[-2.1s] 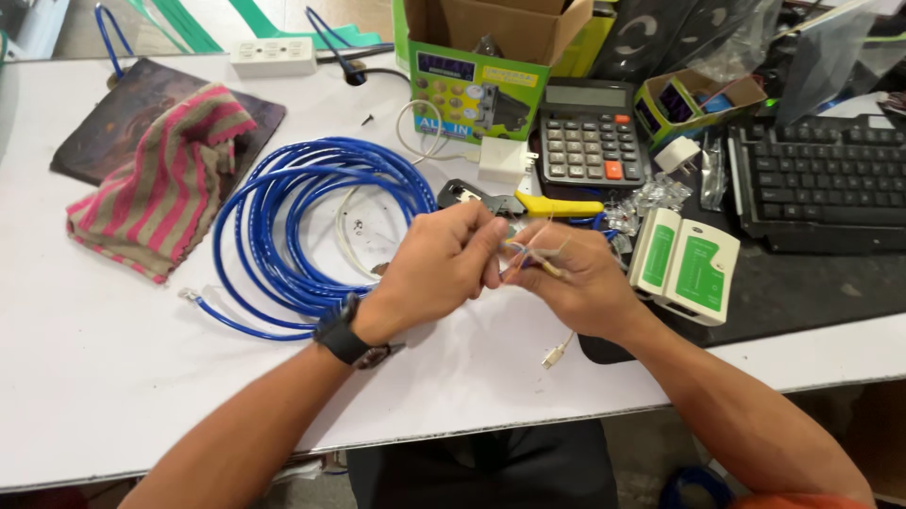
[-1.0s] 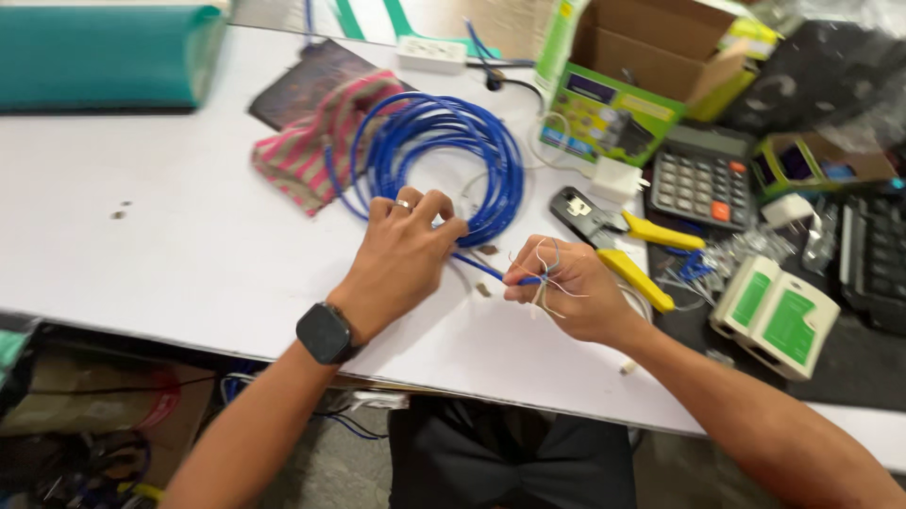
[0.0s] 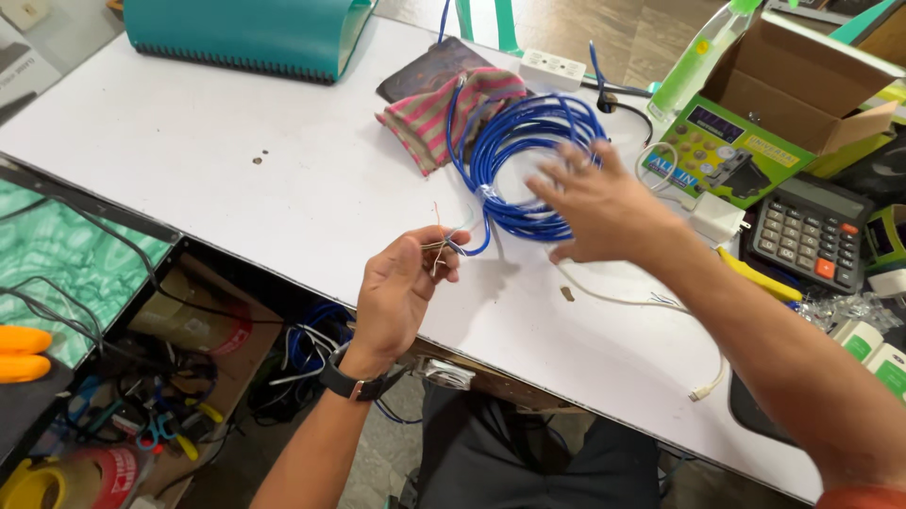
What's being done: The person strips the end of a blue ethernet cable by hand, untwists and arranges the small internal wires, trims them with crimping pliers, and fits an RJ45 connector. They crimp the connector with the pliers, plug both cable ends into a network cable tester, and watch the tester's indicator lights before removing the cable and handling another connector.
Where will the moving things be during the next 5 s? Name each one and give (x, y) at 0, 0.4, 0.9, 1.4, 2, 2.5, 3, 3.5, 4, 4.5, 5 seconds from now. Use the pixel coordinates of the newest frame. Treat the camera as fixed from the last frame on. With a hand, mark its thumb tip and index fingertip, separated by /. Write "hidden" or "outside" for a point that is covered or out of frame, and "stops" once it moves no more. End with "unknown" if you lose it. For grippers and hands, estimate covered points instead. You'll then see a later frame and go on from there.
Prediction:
coiled blue ethernet cable: (535, 167) (579, 154) (615, 267) (623, 276) (625, 275) (627, 268) (625, 267) (628, 261) (632, 260) stops
thin white USB cable: (623, 300) (611, 311) (602, 391) (563, 339) stops
left hand: (405, 240)/(448, 232) (367, 155)/(419, 135) (504, 97)/(546, 88) (621, 167)/(644, 188) (655, 198)/(646, 195) (671, 148)/(666, 154) (673, 161)/(660, 169) (673, 160)/(668, 176) (690, 132)/(677, 129) (695, 150)/(680, 152) (683, 112)/(675, 120)
right hand: (548, 253)/(529, 181) (540, 226)/(552, 215) (531, 279)/(549, 267) (683, 225)/(676, 219) (682, 164)/(675, 171) (700, 150)/(687, 160) (710, 120)/(690, 146) (668, 190)/(633, 158) (707, 140)/(709, 136) (707, 137)/(720, 133) (671, 195)/(673, 174)

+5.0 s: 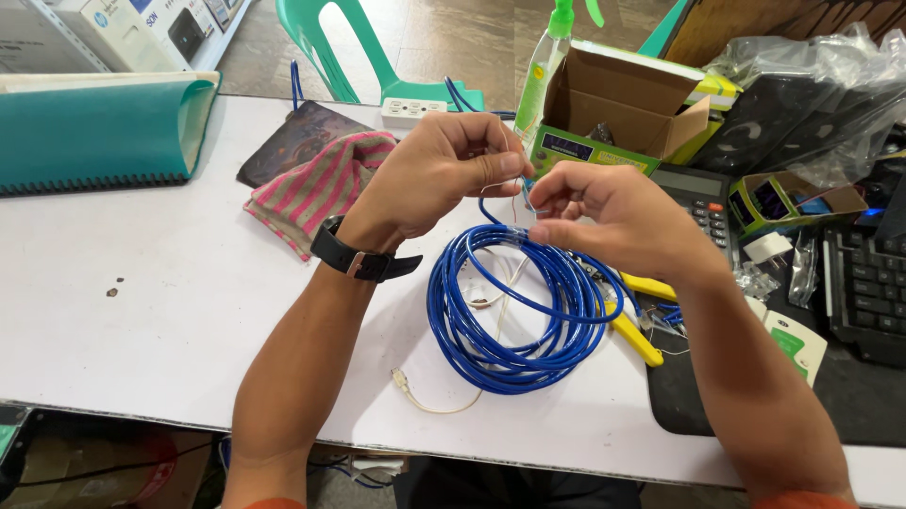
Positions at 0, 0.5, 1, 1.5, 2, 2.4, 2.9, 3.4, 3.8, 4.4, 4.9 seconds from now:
left hand: (517, 161)/(515, 167) (530, 177)/(524, 178) (541, 182)/(534, 183) (539, 173)/(537, 172) (529, 160)/(530, 162) (553, 186)/(552, 177) (547, 190)/(540, 187) (543, 182)/(538, 180) (528, 179)/(522, 190) (522, 182)/(518, 189) (549, 174)/(537, 178)
right hand: (537, 235)/(535, 212) (579, 170)/(568, 168) (594, 148)/(581, 152) (581, 158)/(576, 170) (571, 192)/(572, 191) (595, 156)/(587, 155) (589, 151)/(578, 151) (580, 168)/(567, 180) (586, 137)/(585, 141) (544, 182)/(549, 173) (565, 151)/(569, 149)

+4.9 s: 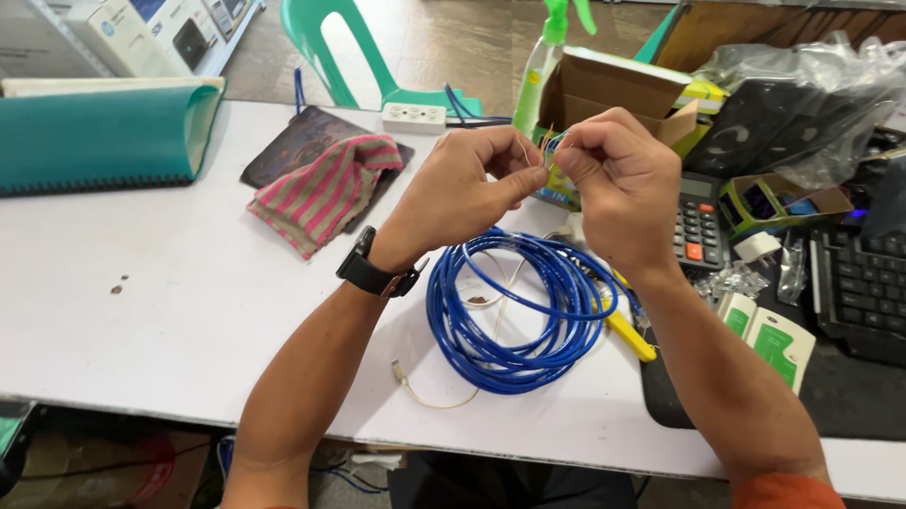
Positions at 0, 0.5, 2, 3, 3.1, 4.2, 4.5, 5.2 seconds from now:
coiled blue ethernet cable: (517, 308) (516, 309) (513, 312) (516, 310) (517, 312) (516, 315) (510, 326) (526, 344)
left hand: (544, 173)/(533, 178) (520, 151)/(523, 157) (522, 156)/(521, 168) (551, 175)/(555, 166) (552, 174)/(554, 165) (544, 158)/(541, 158) (546, 163)/(538, 164) (555, 183)/(540, 189)
right hand: (560, 151)/(564, 149) (543, 205)/(560, 195) (542, 176)/(555, 173) (576, 139)/(571, 144) (576, 139)/(573, 142) (572, 179)/(571, 180) (592, 134)/(581, 143) (566, 155)/(560, 166)

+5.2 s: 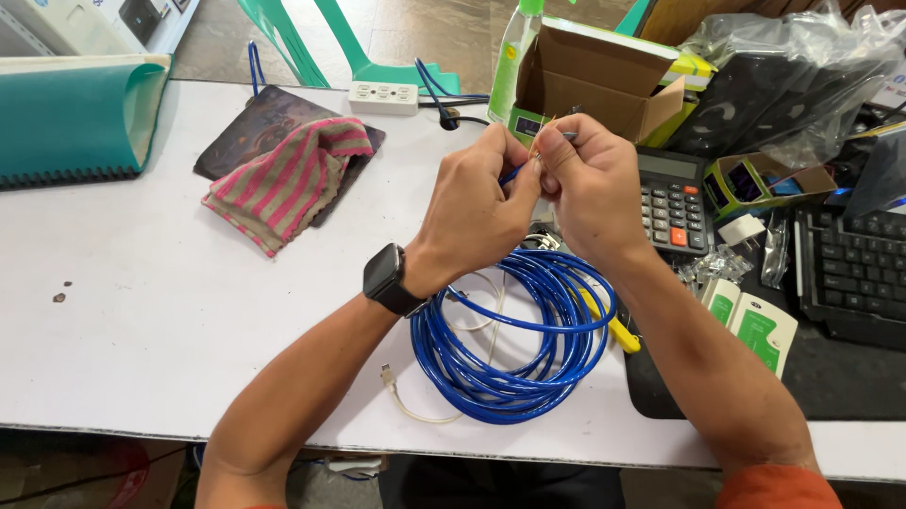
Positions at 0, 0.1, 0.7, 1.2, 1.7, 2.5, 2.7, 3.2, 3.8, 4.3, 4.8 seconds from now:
coiled blue ethernet cable: (510, 334) (511, 334) (513, 335) (518, 335) (518, 340) (527, 334) (527, 336) (529, 351) stops
left hand: (537, 164)/(521, 170) (539, 166)/(521, 170) (545, 173)/(527, 173) (536, 165)/(524, 167) (530, 169)/(514, 180) (536, 155)/(528, 165) (546, 163)/(532, 167) (527, 173)/(508, 182) (549, 182)/(542, 181) (548, 181)/(538, 180) (545, 177)/(536, 175)
right hand: (548, 132)/(543, 145) (556, 127)/(547, 146) (561, 133)/(555, 136) (535, 152)/(523, 135) (542, 138)/(541, 166) (574, 156)/(529, 101) (550, 158)/(553, 152) (532, 142)/(537, 153) (572, 145)/(569, 154) (573, 161)/(583, 108) (574, 156)/(590, 110)

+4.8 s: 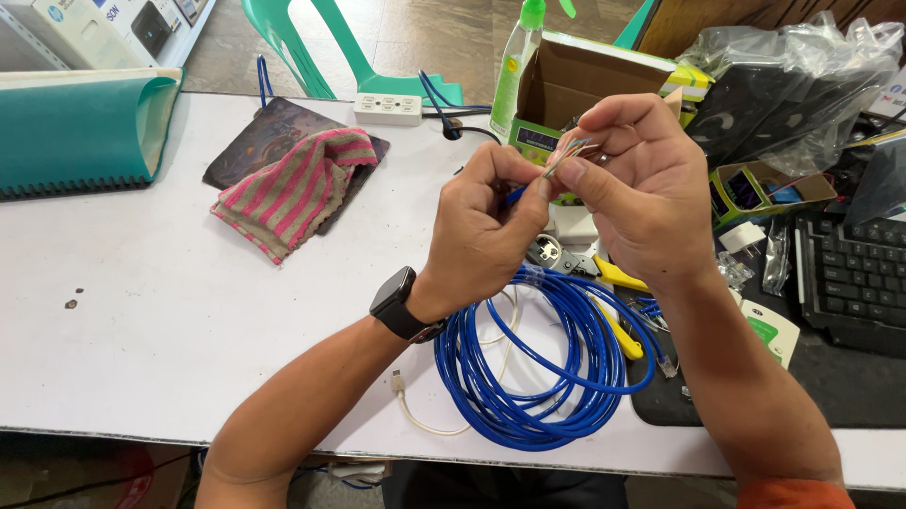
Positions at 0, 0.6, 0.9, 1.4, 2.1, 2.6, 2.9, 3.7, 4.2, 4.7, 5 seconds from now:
coiled blue ethernet cable: (532, 356) (533, 355) (533, 357) (532, 357) (531, 357) (532, 357) (532, 358) (527, 370) (527, 361) (532, 371) (529, 375)
left hand: (547, 187)/(537, 185) (544, 185)/(535, 181) (545, 183)/(535, 181) (542, 184)/(536, 179) (545, 185)/(535, 183) (544, 191)/(538, 185) (543, 190)/(539, 187) (530, 189)/(510, 187) (528, 187)/(512, 195) (539, 188)/(520, 201) (538, 192)/(526, 199)
right hand: (574, 166)/(589, 122) (571, 167)/(592, 134) (567, 169)/(591, 138) (573, 168)/(595, 148) (569, 164)/(579, 135) (575, 159)/(583, 148) (573, 160)/(582, 135) (530, 159)/(543, 167) (555, 157)/(547, 173) (541, 165)/(556, 174) (555, 152)/(551, 176)

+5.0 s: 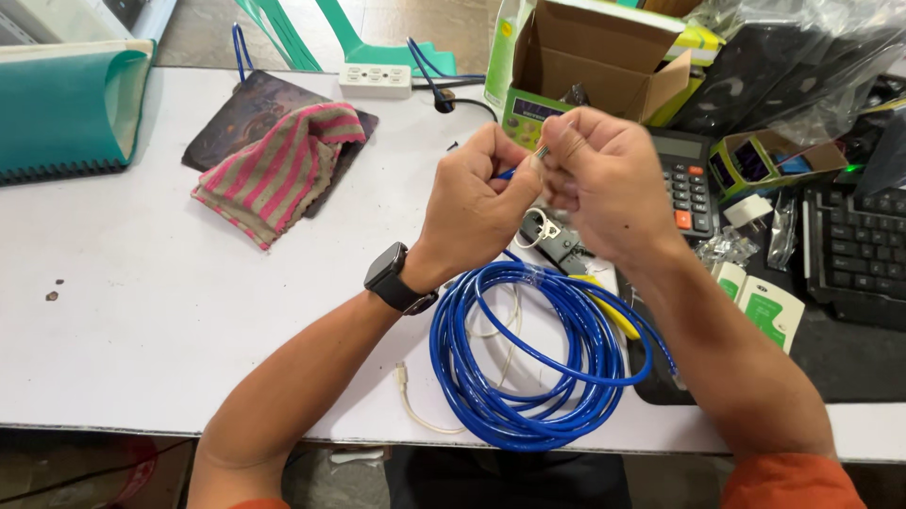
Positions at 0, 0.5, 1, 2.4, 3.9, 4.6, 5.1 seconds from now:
coiled blue ethernet cable: (528, 355) (528, 355) (525, 354) (519, 378) stops
yellow-handled crimping pliers: (583, 269) (583, 269) (598, 264) (607, 262) (580, 164) (571, 162) (571, 161)
left hand: (537, 165)/(524, 172) (539, 172)/(527, 181) (551, 179)/(536, 189) (565, 201)/(548, 210) (563, 191)/(546, 200) stops
right hand: (555, 121)/(551, 147) (564, 128)/(550, 149) (603, 290)/(601, 246) (629, 297)/(629, 247) (587, 240)/(574, 186) (564, 232)/(552, 200) (567, 228)/(562, 207)

